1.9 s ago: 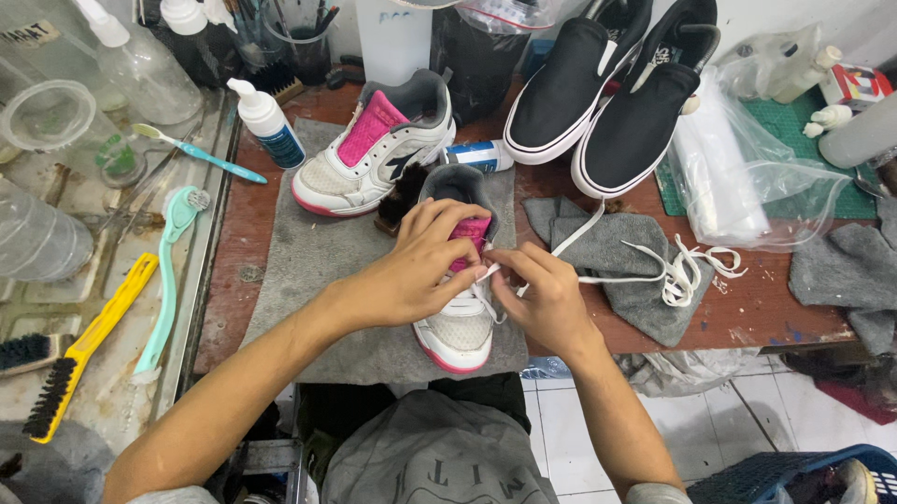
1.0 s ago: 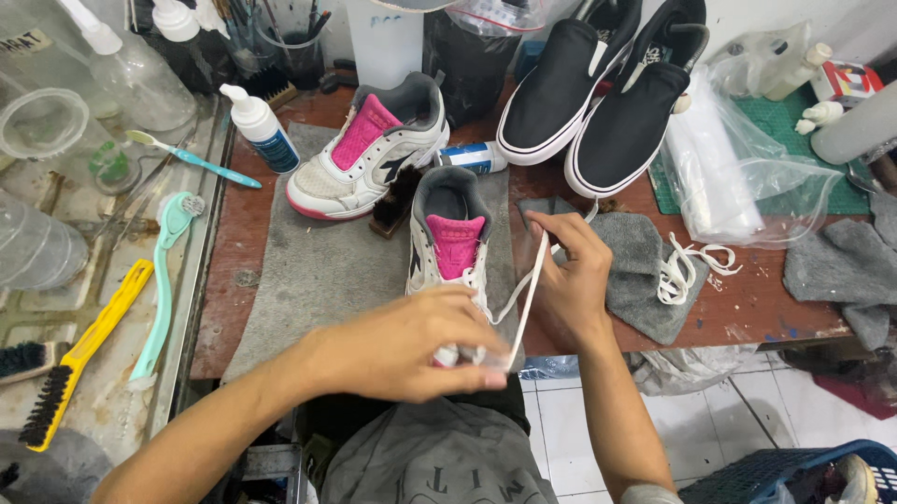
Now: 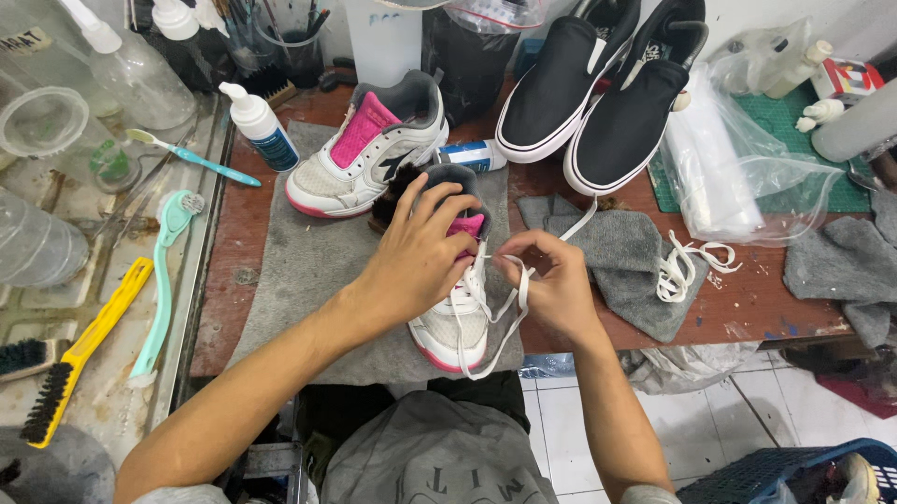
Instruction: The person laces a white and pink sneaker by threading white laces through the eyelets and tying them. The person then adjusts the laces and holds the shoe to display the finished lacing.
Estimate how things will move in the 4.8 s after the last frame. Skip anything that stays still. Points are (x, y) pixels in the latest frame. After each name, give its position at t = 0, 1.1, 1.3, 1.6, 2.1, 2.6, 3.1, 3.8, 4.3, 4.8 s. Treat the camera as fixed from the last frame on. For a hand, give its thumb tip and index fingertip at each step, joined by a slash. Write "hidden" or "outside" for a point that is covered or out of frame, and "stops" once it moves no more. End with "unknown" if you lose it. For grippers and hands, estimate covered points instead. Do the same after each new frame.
white and pink sneaker: (455, 287) (444, 274) (442, 275) (441, 275) (448, 280) (449, 271) (444, 271) (432, 279) stops
white shoelace: (491, 291) (461, 274) (459, 273) (459, 270) (462, 263) (490, 251) (461, 266) (442, 265) (452, 260) (447, 249)
left hand: (467, 259)/(466, 250) (421, 239)/(421, 196) (421, 245)/(410, 236) (391, 228)/(394, 237) (446, 266)/(466, 231) (412, 294)/(423, 289) (420, 292)/(421, 247) (421, 251)/(432, 245) (438, 255)/(458, 245) (415, 207)/(424, 164)
right hand: (491, 264)/(496, 250) (485, 271)/(487, 267) (483, 270)/(488, 266) (479, 276)/(485, 264) (480, 242)/(475, 240) (607, 197)/(610, 223) (510, 268)/(501, 247) (456, 261)/(452, 271) (468, 250)/(462, 262) (476, 247)/(467, 259)

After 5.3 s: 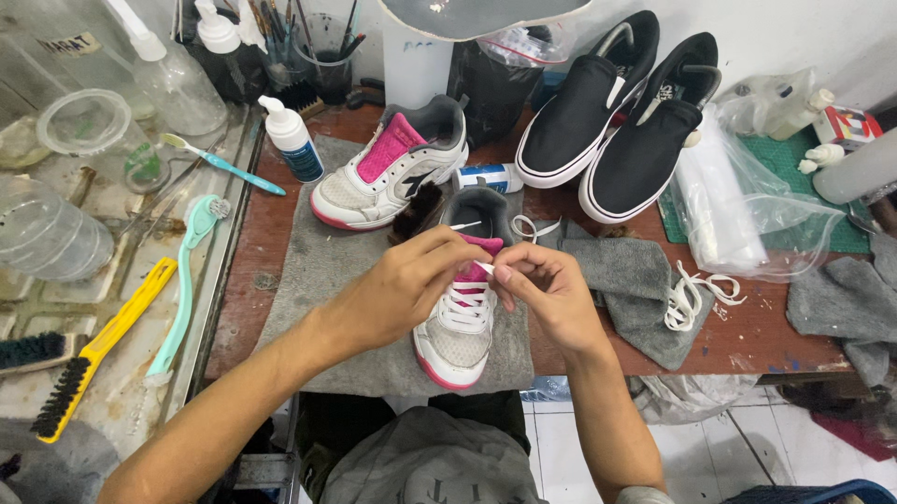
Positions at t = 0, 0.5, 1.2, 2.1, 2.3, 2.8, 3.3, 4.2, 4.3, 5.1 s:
white shoelace: (478, 274) (477, 278) (461, 279) (438, 291) (436, 291) (480, 270) (466, 296) (484, 282) (488, 289) (486, 297)
left hand: (466, 262)/(493, 255) (451, 262)/(467, 251) (417, 225)/(430, 215) (433, 276)/(437, 260) (437, 279)/(440, 267) (433, 286)/(442, 277) (438, 286)/(445, 279) (465, 258)/(474, 232) (479, 258)/(485, 228) (483, 283)/(479, 270)
right hand: (498, 268)/(486, 271) (492, 284)/(491, 294) (469, 298)/(459, 300) (454, 281)/(452, 272) (453, 280)/(453, 271) (594, 212)/(586, 212) (470, 284)/(466, 276) (515, 283)/(510, 274) (507, 276)/(500, 238) (486, 250)/(485, 245)

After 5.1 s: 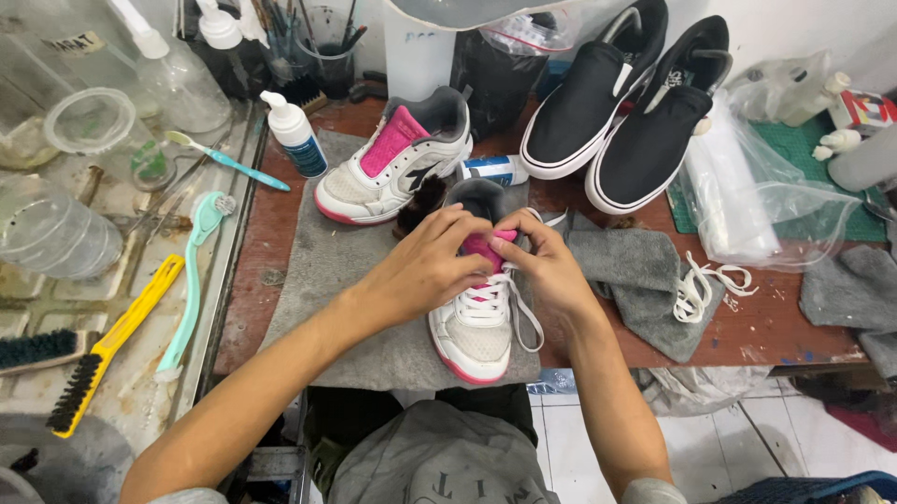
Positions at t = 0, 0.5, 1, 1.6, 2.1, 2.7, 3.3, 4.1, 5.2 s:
white shoelace: (491, 291) (483, 289) (476, 269) (476, 282) (471, 278) (475, 291) (477, 286) (498, 272) (500, 268)
left hand: (487, 277)/(483, 264) (484, 285)/(492, 272) (424, 227)/(425, 193) (459, 258)/(458, 251) (469, 260)/(470, 256) (476, 280)/(474, 272) (474, 284)/(474, 269) (472, 285)/(463, 269) (482, 256)/(507, 249)
right hand: (490, 243)/(489, 239) (485, 243)/(484, 238) (486, 241)/(488, 241) (486, 242)/(485, 235) (490, 247)/(489, 243) (489, 247)/(495, 219) (486, 275)/(487, 270) (618, 253)/(622, 263) (602, 240)/(597, 232)

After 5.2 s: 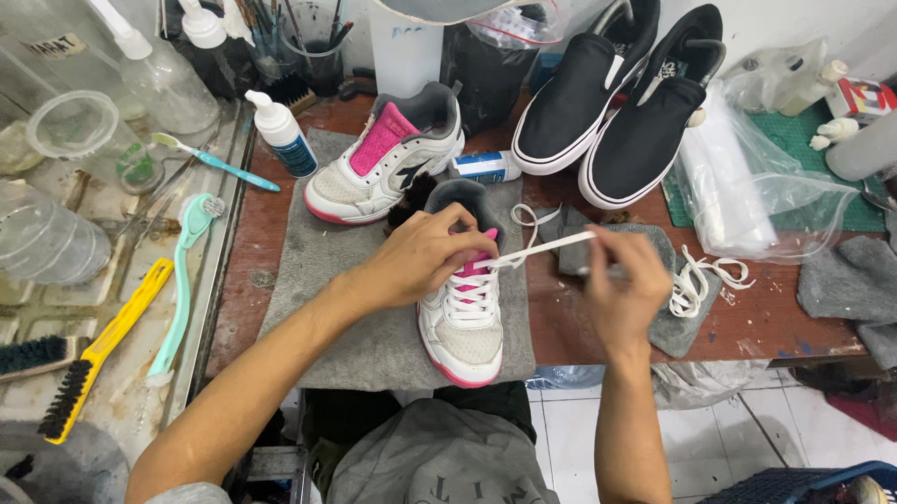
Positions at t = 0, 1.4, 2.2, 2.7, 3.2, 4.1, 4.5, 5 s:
white shoelace: (491, 266) (491, 280) (473, 269) (475, 272) (474, 272) (466, 262) (498, 279) (508, 277)
left hand: (472, 254)/(497, 247) (482, 261)/(483, 254) (452, 268)/(459, 236) (449, 267)/(449, 247) (450, 258)/(448, 253) (387, 191)/(401, 204) (468, 256)/(474, 223) (488, 256)/(501, 236)
right hand: (593, 236)/(588, 228) (507, 252)/(511, 237) (504, 251)/(505, 261) (508, 270)/(503, 270) (504, 270)/(504, 262) (498, 282)/(480, 249) (580, 221)/(566, 229) (609, 228)/(637, 224)

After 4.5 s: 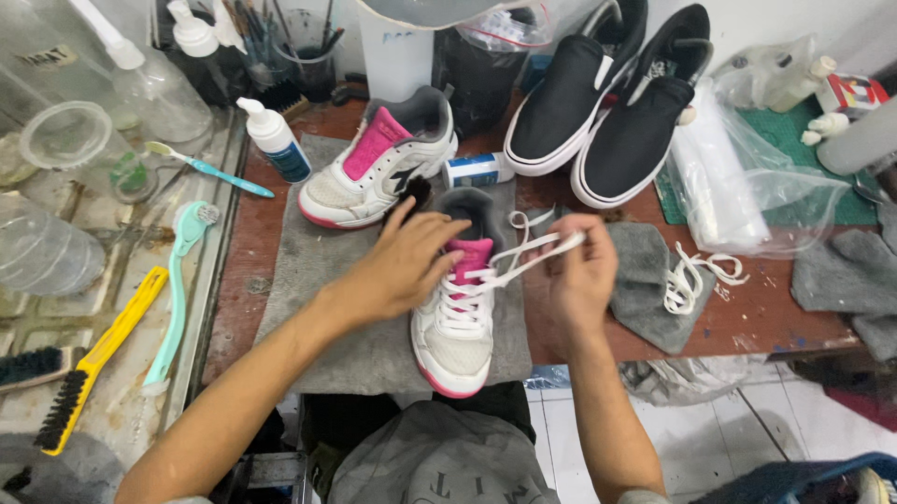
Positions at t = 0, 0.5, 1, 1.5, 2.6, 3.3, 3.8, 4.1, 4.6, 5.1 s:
white shoelace: (491, 280) (501, 278) (492, 286) (465, 260) (452, 283) (469, 281) (485, 275) (507, 279) (499, 282) (485, 273)
left hand: (460, 259)/(465, 225) (480, 258)/(492, 237) (485, 277)/(493, 274) (399, 239)/(402, 216) (354, 297)/(343, 299) (461, 267)/(468, 261) (464, 240)/(474, 211) (504, 286)/(521, 238) (478, 273)/(495, 268) (448, 258)/(468, 253)
right hand: (570, 220)/(556, 229) (599, 227)/(626, 222) (508, 291)/(505, 289) (518, 282)/(514, 272) (474, 285)/(473, 266) (478, 282)/(476, 279) (578, 276)/(565, 303) (544, 300)/(541, 311) (574, 293)/(577, 306) (555, 289)/(554, 309)

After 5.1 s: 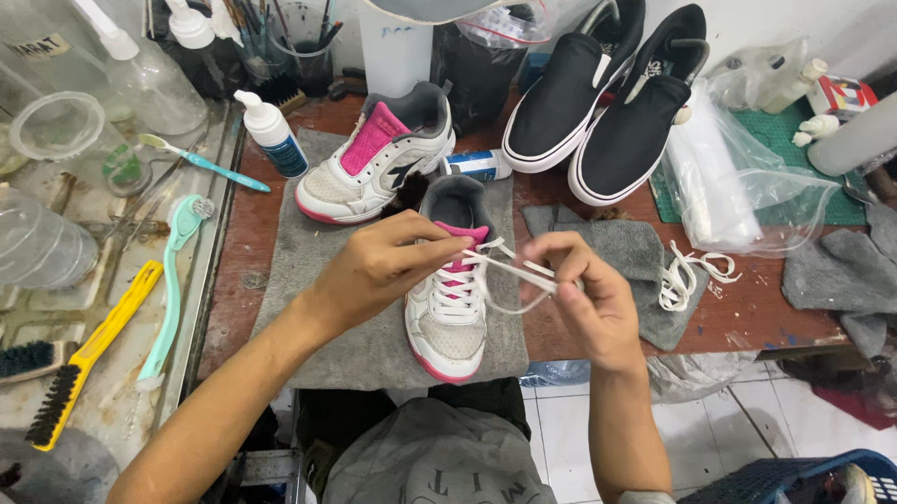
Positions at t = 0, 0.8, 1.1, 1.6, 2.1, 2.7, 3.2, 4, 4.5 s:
white shoelace: (488, 267) (468, 276) (466, 274) (460, 281) (459, 282) (450, 284) (446, 270) stops
left hand: (451, 253)/(471, 247) (461, 246)/(476, 209) (460, 247)/(475, 213) (463, 249)/(475, 216) (462, 249)/(470, 217) (455, 232)/(468, 217) (401, 225)/(407, 222) (397, 226)/(406, 242) (409, 271)/(414, 265)
right hand: (557, 284)/(555, 304) (486, 268)/(473, 252) (486, 270)/(478, 260) (485, 272)/(478, 272) (479, 266)/(469, 258) (453, 258)/(450, 254) (468, 294)/(485, 277) (465, 269)/(457, 252) (472, 273)/(473, 263)

